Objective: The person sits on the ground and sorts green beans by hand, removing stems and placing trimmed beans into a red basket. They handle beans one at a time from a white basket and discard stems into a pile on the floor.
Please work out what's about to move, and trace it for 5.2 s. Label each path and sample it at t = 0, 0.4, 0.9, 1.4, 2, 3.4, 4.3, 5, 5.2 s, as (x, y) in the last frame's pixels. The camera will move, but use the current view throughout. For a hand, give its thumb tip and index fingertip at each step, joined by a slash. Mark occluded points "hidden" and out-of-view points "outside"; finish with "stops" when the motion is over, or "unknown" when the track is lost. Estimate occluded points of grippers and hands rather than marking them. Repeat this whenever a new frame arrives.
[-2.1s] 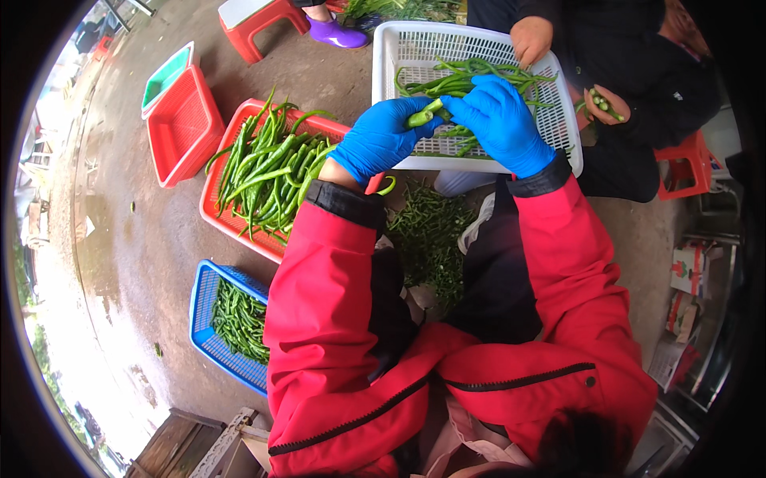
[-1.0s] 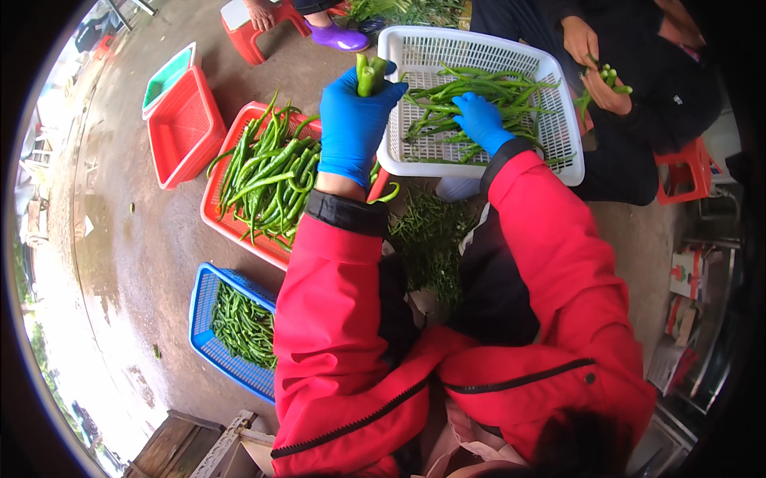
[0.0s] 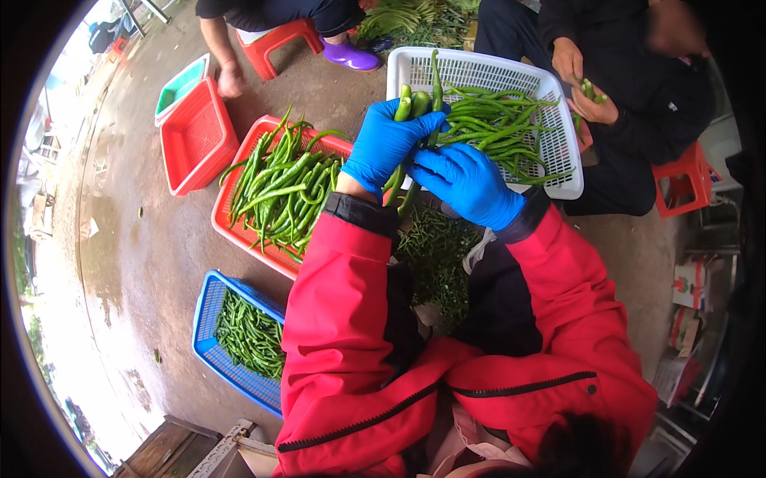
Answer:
bunch of long green peppers: (410, 108) (434, 136) (434, 132) (434, 120) (376, 90) (437, 129) (447, 108) (423, 97) (241, 127)
left hand: (436, 117)/(438, 106) (436, 144)/(430, 132) (443, 143)/(434, 128) (448, 129)/(447, 118) (411, 98)/(401, 83) (443, 142)/(430, 127) (455, 136)/(442, 120) (446, 105)/(441, 98) (273, 120)/(264, 108)
right hand: (436, 181)/(417, 168) (462, 131)/(449, 115) (464, 135)/(450, 123) (467, 121)/(461, 107) (455, 146)/(454, 138) (473, 129)/(454, 118) (481, 118)/(469, 104) (486, 115)/(485, 108) (462, 196)/(453, 183)

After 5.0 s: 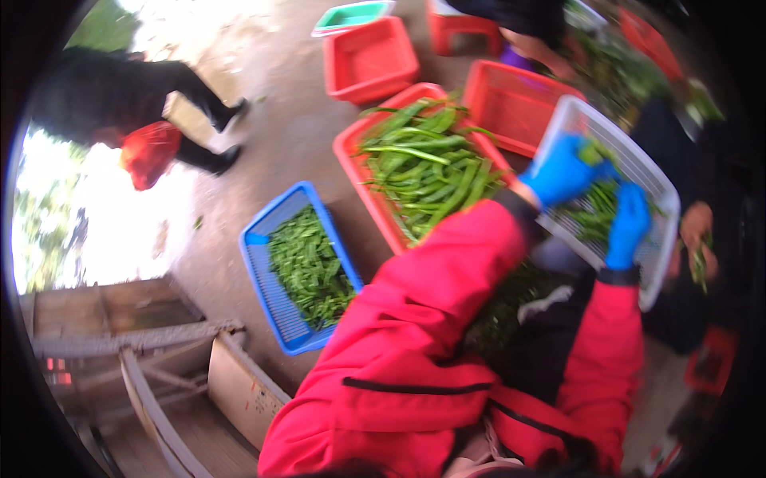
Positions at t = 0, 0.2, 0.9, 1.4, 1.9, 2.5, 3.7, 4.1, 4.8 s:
bunch of long green peppers: (594, 153) (459, 83) (435, 148) hidden hidden hidden hidden hidden hidden
bunch of long green peppers: hidden hidden hidden hidden hidden hidden (541, 184) (559, 189) (578, 150)
left hand: (607, 170)/(605, 162) (488, 96)/(486, 82) (441, 154)/(408, 120) (488, 99)/(469, 79) (576, 158)/(579, 154) (603, 179)/(604, 164) (586, 203)/(585, 192) (601, 197)/(604, 192) (588, 168)/(584, 156)
right hand: (620, 195)/(621, 188) (568, 248)/(567, 234) (536, 262)/(541, 240) (531, 258)/(536, 242) (602, 221)/(598, 215) (623, 197)/(628, 192) (595, 208)/(594, 184) (605, 203)/(610, 185) (582, 222)/(584, 215)

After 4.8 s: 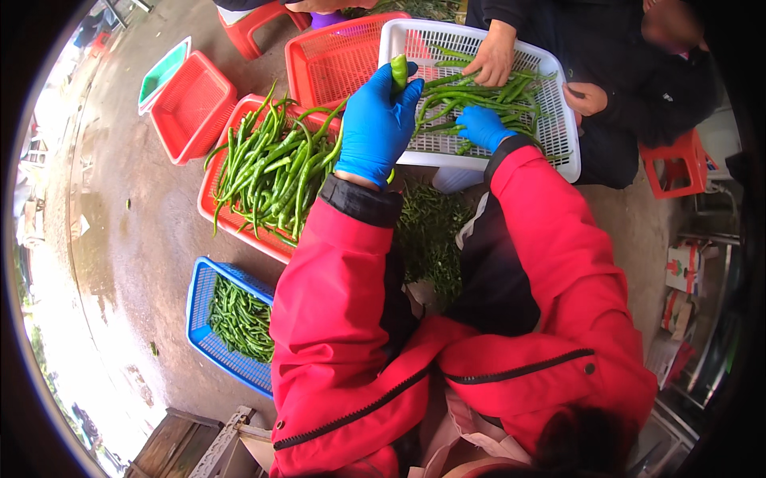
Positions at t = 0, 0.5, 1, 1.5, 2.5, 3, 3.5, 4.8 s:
bunch of long green peppers: (399, 74) (410, 71) (402, 70) (406, 88) (451, 94) (447, 91) (434, 84) (429, 87)
left hand: (420, 85)/(411, 74) (429, 82)/(418, 78) (425, 81)/(414, 82) (416, 106)/(397, 109) (443, 96)/(449, 84) (457, 99)/(451, 92) (451, 93)/(453, 96) (454, 98)/(460, 104)
right hand: (462, 131)/(461, 124) (457, 133)/(457, 132) (463, 121)/(463, 120) (464, 120)/(461, 117) (484, 96)/(470, 76) (478, 98)/(465, 82) (466, 95)/(454, 74) (465, 95)/(461, 85)

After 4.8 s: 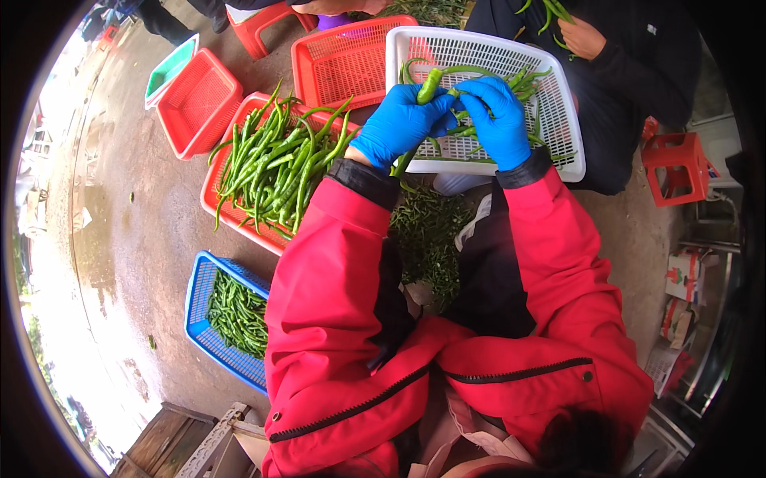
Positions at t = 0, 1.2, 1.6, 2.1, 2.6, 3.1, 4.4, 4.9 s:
bunch of long green peppers: (429, 87) (354, 66) (361, 62) (453, 101) (440, 104) (428, 87) (378, 89) (402, 69)
left hand: (452, 98)/(458, 104) (378, 52)/(386, 52) (388, 56)/(395, 52) (453, 106)/(449, 89) (447, 117)/(435, 108) (453, 94)/(457, 99) (406, 77)/(410, 80) (417, 75)/(409, 67)
right hand: (463, 96)/(460, 86) (432, 139)/(437, 138) (445, 117)/(446, 118) (465, 105)/(466, 94) (461, 112)/(455, 99) (465, 92)/(461, 79) (443, 147)/(426, 133) (442, 143)/(425, 125)

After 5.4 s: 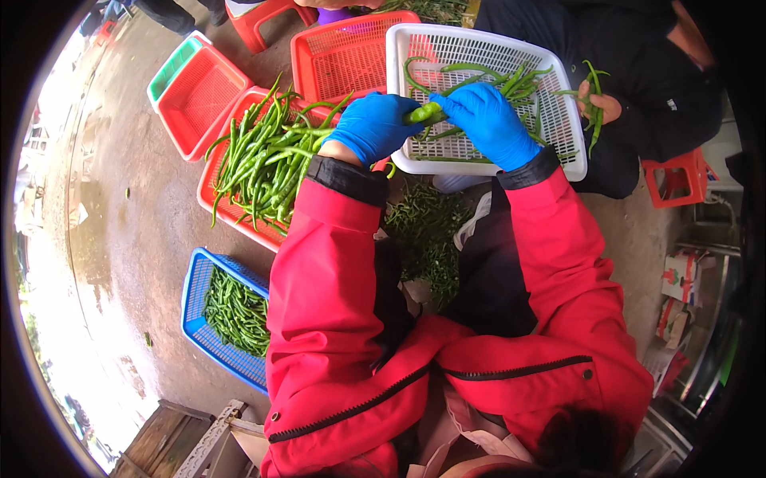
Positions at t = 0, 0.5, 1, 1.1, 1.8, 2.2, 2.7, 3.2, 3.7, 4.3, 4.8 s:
bunch of long green peppers: (423, 114) (428, 100) (381, 57) (338, 61) (299, 148) hidden hidden hidden hidden hidden hidden
long green pepper: hidden hidden hidden hidden hidden hidden (437, 115) (415, 134) (379, 129) (385, 134) (399, 130)
left hand: (425, 128)/(418, 118) (440, 117)/(435, 111) (404, 71)/(402, 67) (342, 70)/(338, 60) (310, 156)/(271, 136) (297, 94)/(266, 78) (392, 83)/(401, 79) (408, 63)/(435, 79) (437, 106)/(437, 93) (441, 111)/(441, 99) (446, 105)/(446, 100)
right hand: (455, 117)/(435, 97) (460, 114)/(448, 97) (455, 173)/(447, 158) (450, 182)/(442, 160) (439, 177)/(437, 154) (459, 134)/(460, 123) (442, 97)/(444, 93) (434, 224)/(416, 219) (471, 107)/(465, 76) (458, 109)/(450, 96) (463, 106)/(455, 95)

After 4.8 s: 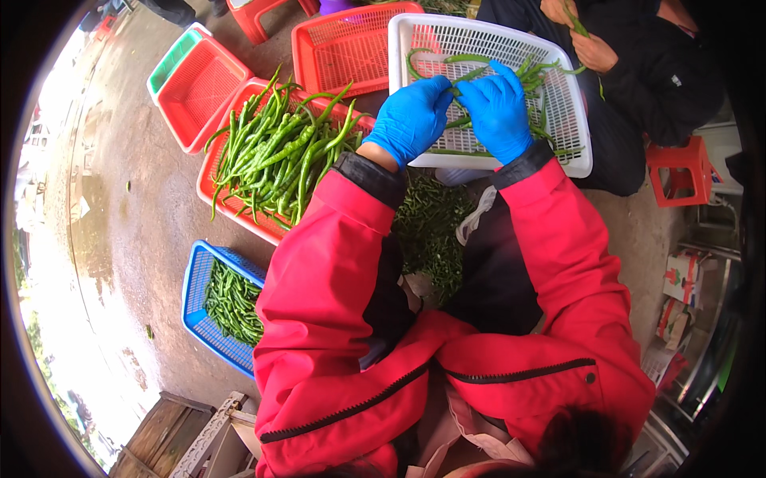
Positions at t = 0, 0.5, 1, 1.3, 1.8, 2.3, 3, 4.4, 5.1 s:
long green pepper: (401, 122) (409, 117) (375, 54) (373, 56) (379, 56) (389, 118) (433, 111) (381, 64) (434, 87)
long green pepper: hidden hidden (456, 84) (456, 84) (449, 88) (414, 118) (401, 114) (385, 51) (431, 71)
curved green pepper: (470, 57) (470, 57) (470, 57) (470, 57) (470, 57) (470, 57) (470, 57) (470, 57) (451, 41)
left hand: (450, 97)/(450, 91) (454, 92)/(455, 88) (396, 50)/(395, 38) (391, 52)/(388, 38) (405, 55)/(389, 41) (420, 56)/(423, 68) (439, 117)/(438, 106) (411, 67)/(405, 59) (439, 81)/(437, 56)
right hand: (467, 98)/(458, 87) (471, 95)/(466, 83) (455, 152)/(454, 148) (457, 105)/(457, 94) (451, 96)/(443, 91) (432, 188)/(416, 187) (465, 107)/(443, 90) (453, 102)/(456, 94) (506, 71)/(507, 71)

